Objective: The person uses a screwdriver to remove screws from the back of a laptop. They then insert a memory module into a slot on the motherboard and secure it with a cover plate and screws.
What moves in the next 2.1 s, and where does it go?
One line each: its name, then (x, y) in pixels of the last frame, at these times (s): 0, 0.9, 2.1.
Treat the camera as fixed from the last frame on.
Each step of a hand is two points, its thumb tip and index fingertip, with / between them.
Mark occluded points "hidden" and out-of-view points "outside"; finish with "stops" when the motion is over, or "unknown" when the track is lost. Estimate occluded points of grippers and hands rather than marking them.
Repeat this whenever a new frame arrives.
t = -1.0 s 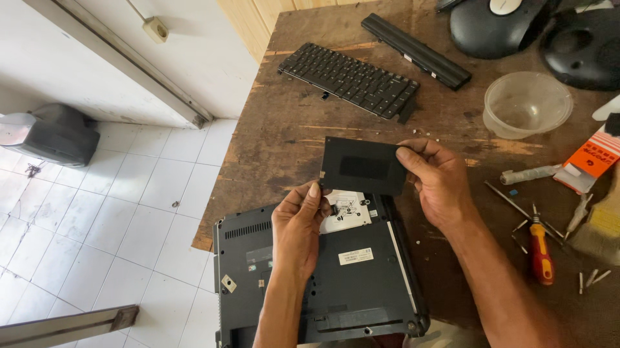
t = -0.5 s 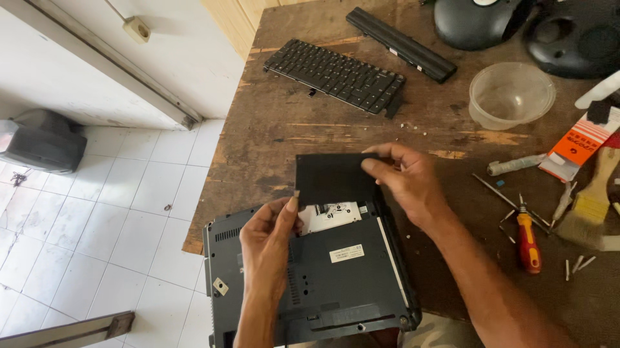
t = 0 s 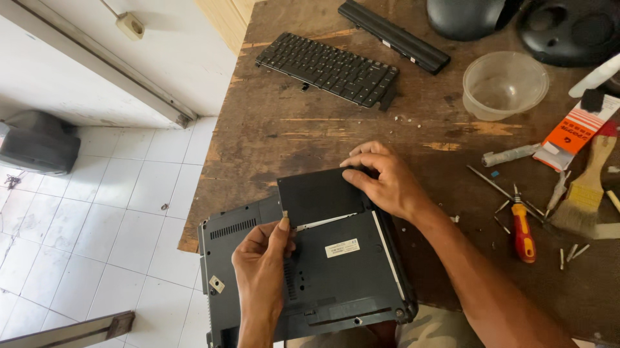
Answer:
left hand: (284, 226)/(294, 236) (288, 229)/(292, 249) (296, 233)/(287, 248)
right hand: (347, 181)/(344, 174) (351, 177)/(345, 179) (330, 217)/(329, 181)

